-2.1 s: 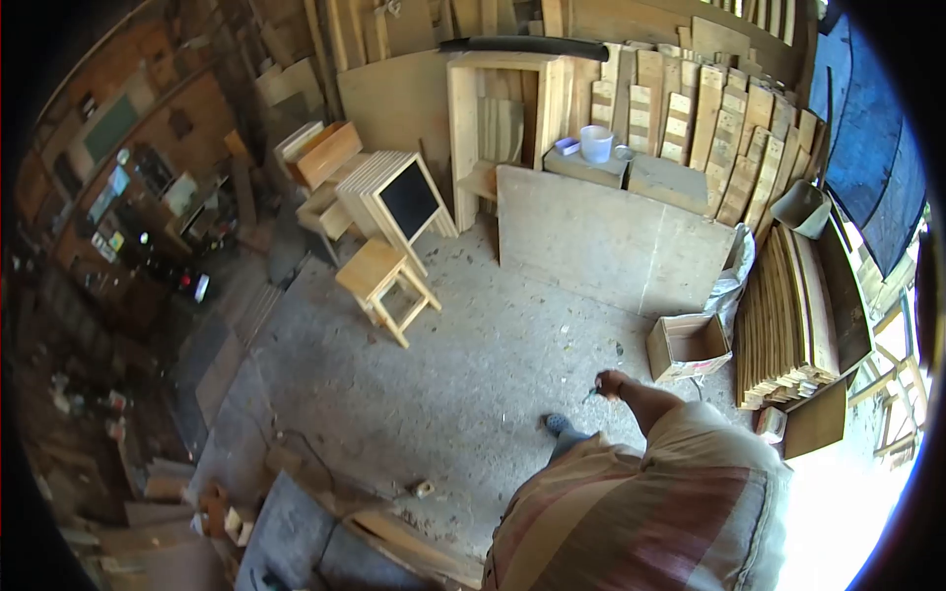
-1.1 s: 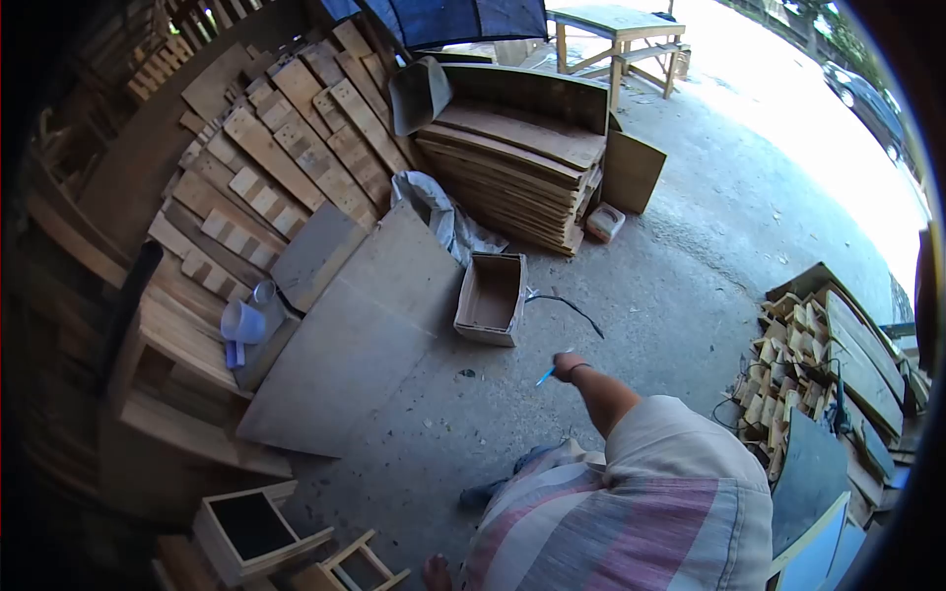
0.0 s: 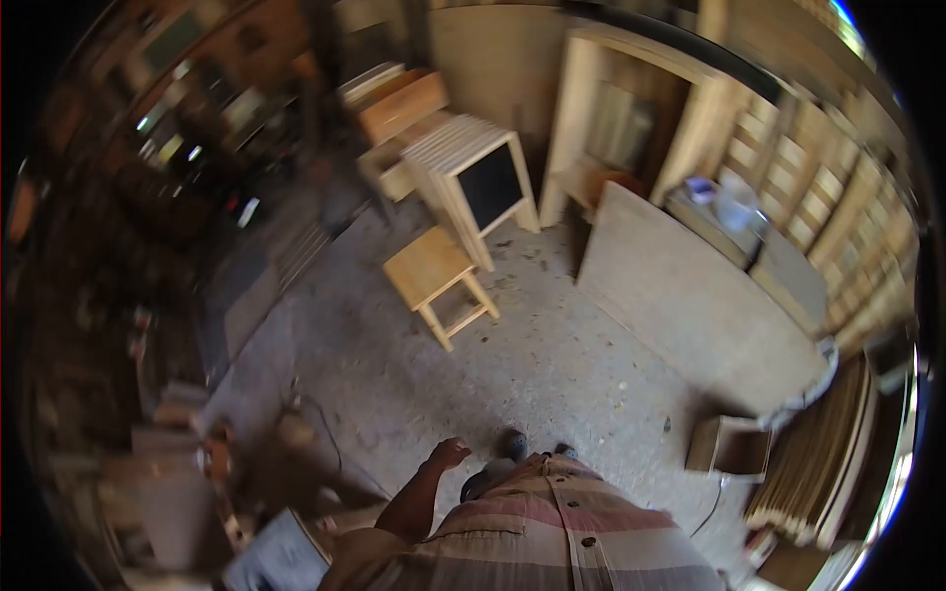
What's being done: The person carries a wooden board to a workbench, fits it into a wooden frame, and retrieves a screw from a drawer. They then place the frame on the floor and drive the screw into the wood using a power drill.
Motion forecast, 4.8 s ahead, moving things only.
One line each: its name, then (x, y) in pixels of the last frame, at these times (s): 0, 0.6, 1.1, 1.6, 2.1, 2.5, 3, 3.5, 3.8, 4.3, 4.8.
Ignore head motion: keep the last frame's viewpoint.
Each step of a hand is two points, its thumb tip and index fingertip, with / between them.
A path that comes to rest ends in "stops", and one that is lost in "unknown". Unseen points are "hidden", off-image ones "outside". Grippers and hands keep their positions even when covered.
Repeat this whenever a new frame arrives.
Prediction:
light blue pencil: (610, 427) (579, 340) (470, 327) hidden hidden hidden hidden (240, 252) (217, 265) (187, 283) (210, 308)
left hand: (471, 450)/(464, 447) (405, 465)/(403, 467) (319, 428)/(322, 435) (283, 360)/(286, 369) (245, 268)/(243, 274) (253, 230)/(254, 236) (230, 239)/(231, 246) (221, 270)/(223, 275) (216, 281)/(218, 284) (198, 298)/(201, 300) (203, 286)/(205, 289)
right hand: (646, 507)/(645, 511) (571, 340)/(579, 341) (463, 330)/(470, 334) (304, 230)/(307, 227) (345, 222)/(348, 225) (333, 194)/(336, 196) (290, 170)/(292, 173) (262, 211)/(264, 212) (212, 233)/(213, 234) (187, 283)/(188, 284) (212, 310)/(212, 311)

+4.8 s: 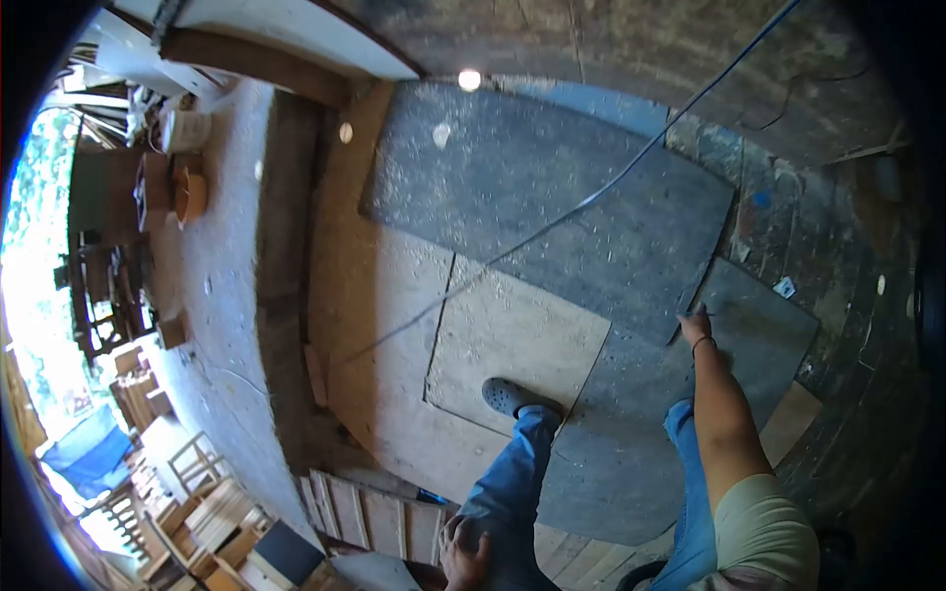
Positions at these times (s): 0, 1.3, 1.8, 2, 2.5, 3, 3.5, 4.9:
dark grey rectangular mat: (544, 199) outside (65, 428) (68, 377) (104, 374) (104, 397) (109, 406) (119, 367)
light blue pencil: (705, 313) hidden hidden hidden (62, 444) (73, 456) (80, 449) (108, 390)
left hand: (491, 536)/(473, 520) outside (258, 562)/(267, 558) (211, 527)/(217, 522) (208, 553)/(214, 554) (214, 540)/(218, 542) (147, 495)/(150, 494) (131, 444)/(134, 446)

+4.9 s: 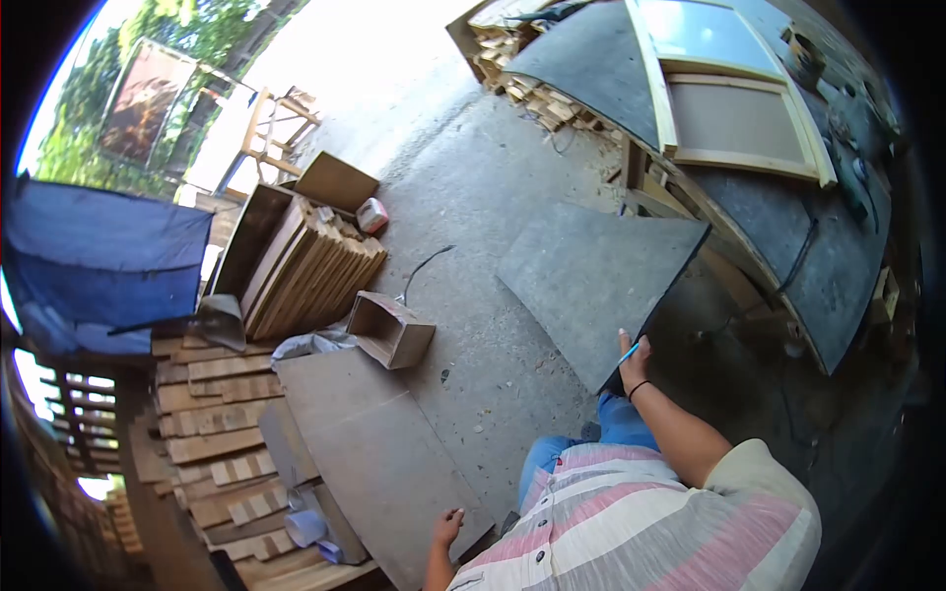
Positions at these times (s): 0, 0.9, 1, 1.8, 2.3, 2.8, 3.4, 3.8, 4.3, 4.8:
dark grey rectangular mat: (599, 281) (589, 300) (581, 276) stops
light blue pencil: (630, 352) (637, 385) (642, 407) (657, 476) (730, 391) (780, 199) (835, 157) (847, 176) (865, 236) hidden
left hand: (460, 509)/(458, 510) (403, 425)/(402, 422) (398, 429)/(398, 428) (446, 346)/(448, 344) (504, 314)/(503, 315) (594, 205)/(592, 210) (674, 117)/(669, 131) (684, 120)/(673, 130) stops
right hand: (623, 332)/(633, 345) (633, 386)/(640, 391) (641, 406)/(647, 409) (655, 470)/(654, 472) (727, 370)/(713, 379) (756, 200)/(747, 218) (832, 130)/(827, 139) (853, 146)/(851, 155) (855, 215)/(854, 214) unknown

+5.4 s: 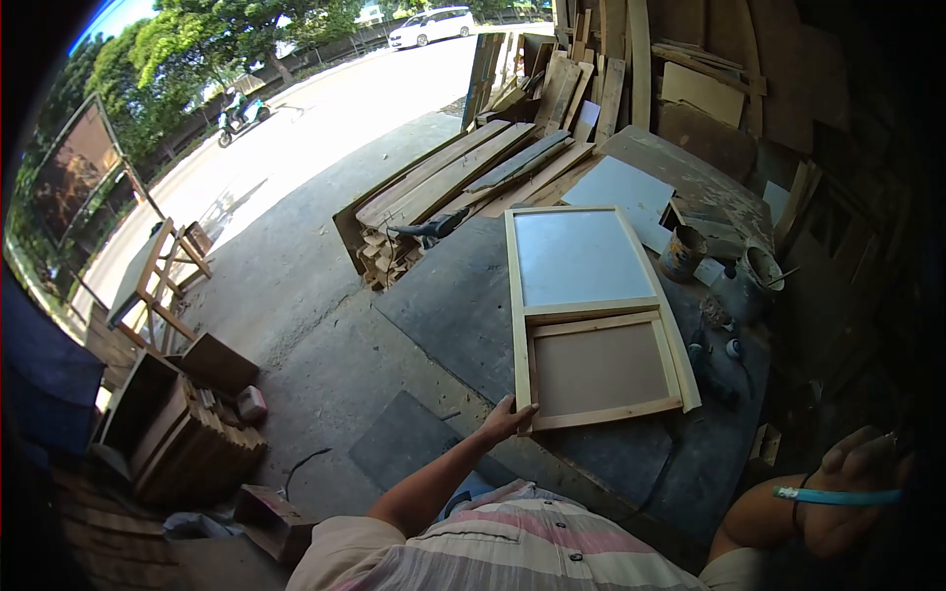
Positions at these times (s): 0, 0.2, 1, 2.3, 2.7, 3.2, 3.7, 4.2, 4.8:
large wooden frame with white panel: (591, 310) (592, 308) (591, 311) (592, 309) (586, 305) (574, 307) stops
small wood-framed brown board: (600, 371) (600, 371) (600, 371) (599, 370) (590, 366) (577, 368) (583, 368) (604, 363) (588, 357)
light blue pencil: (837, 496) (829, 515) (847, 539) hidden hidden hidden hidden hidden hidden
left hand: (538, 403)/(524, 403) (537, 405)/(525, 406) (539, 405)/(527, 406) (538, 408)/(522, 403) (520, 391)/(515, 394) (501, 381)/(499, 380) (505, 375)/(506, 373) (504, 377)/(499, 372) (501, 365)/(507, 371)

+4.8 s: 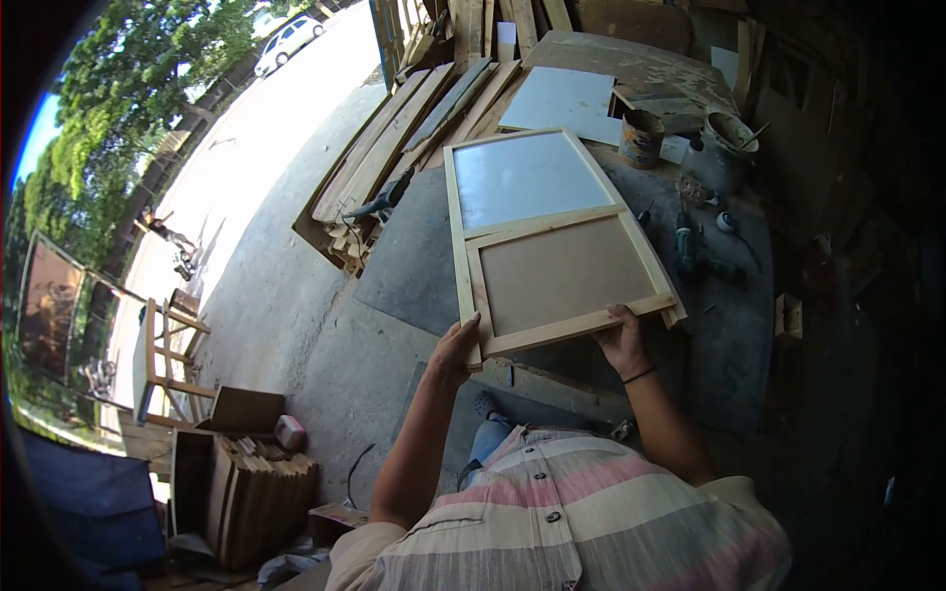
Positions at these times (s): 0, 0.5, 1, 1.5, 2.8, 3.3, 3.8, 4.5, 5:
large wooden frame with white panel: (541, 222) (545, 223) (541, 221) (515, 226) (406, 426) (433, 419) (452, 422) (473, 426) (484, 434)
small wood-framed brown board: (566, 278) (565, 281) (563, 278) (537, 279) (443, 445) (477, 442) (497, 438) (519, 439) (521, 446)
left hand: (476, 316)/(486, 319) (486, 324)/(491, 323) (483, 319)/(486, 317) (463, 334)/(468, 329) (433, 565)/(432, 555) (432, 567)/(441, 563) (475, 585)/(491, 580) (492, 431)/(491, 420) (491, 434)/(489, 424)
right hand: (612, 306)/(606, 297) (612, 313)/(602, 299) (666, 269)/(655, 277) (632, 245)/(620, 251) (445, 439)/(440, 423) (496, 447)/(489, 430) (521, 446)/(514, 430) (527, 439)/(521, 423) (579, 438)/(590, 428)

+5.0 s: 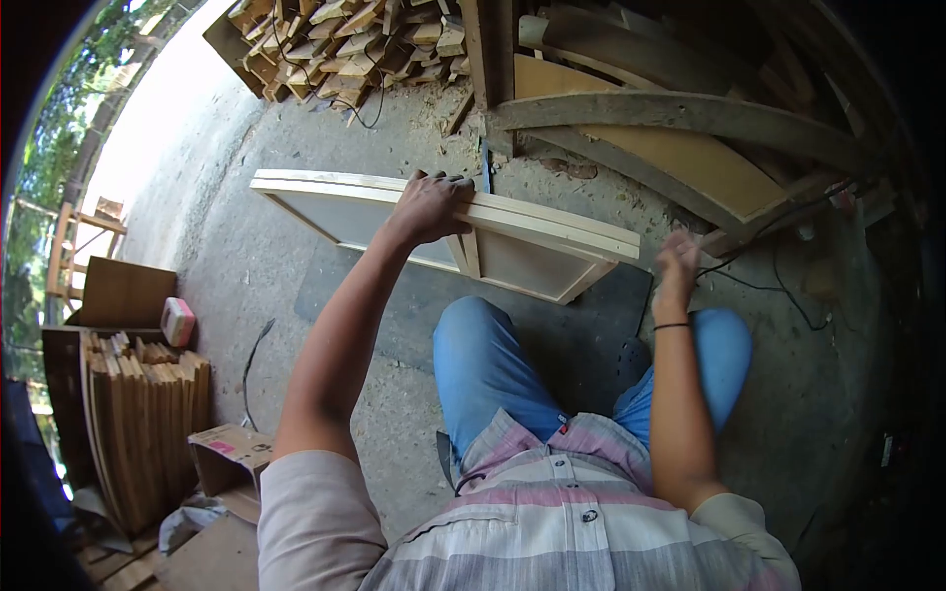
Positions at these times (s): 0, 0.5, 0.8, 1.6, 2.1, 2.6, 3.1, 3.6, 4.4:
right hand: (657, 247)/(671, 231) (568, 274)/(576, 251) (573, 276)/(579, 257) (570, 275)/(577, 253) (571, 273)/(577, 253) (605, 272)/(610, 241) (764, 331)/(769, 322) (690, 487)/(696, 500) (726, 481)/(732, 476)

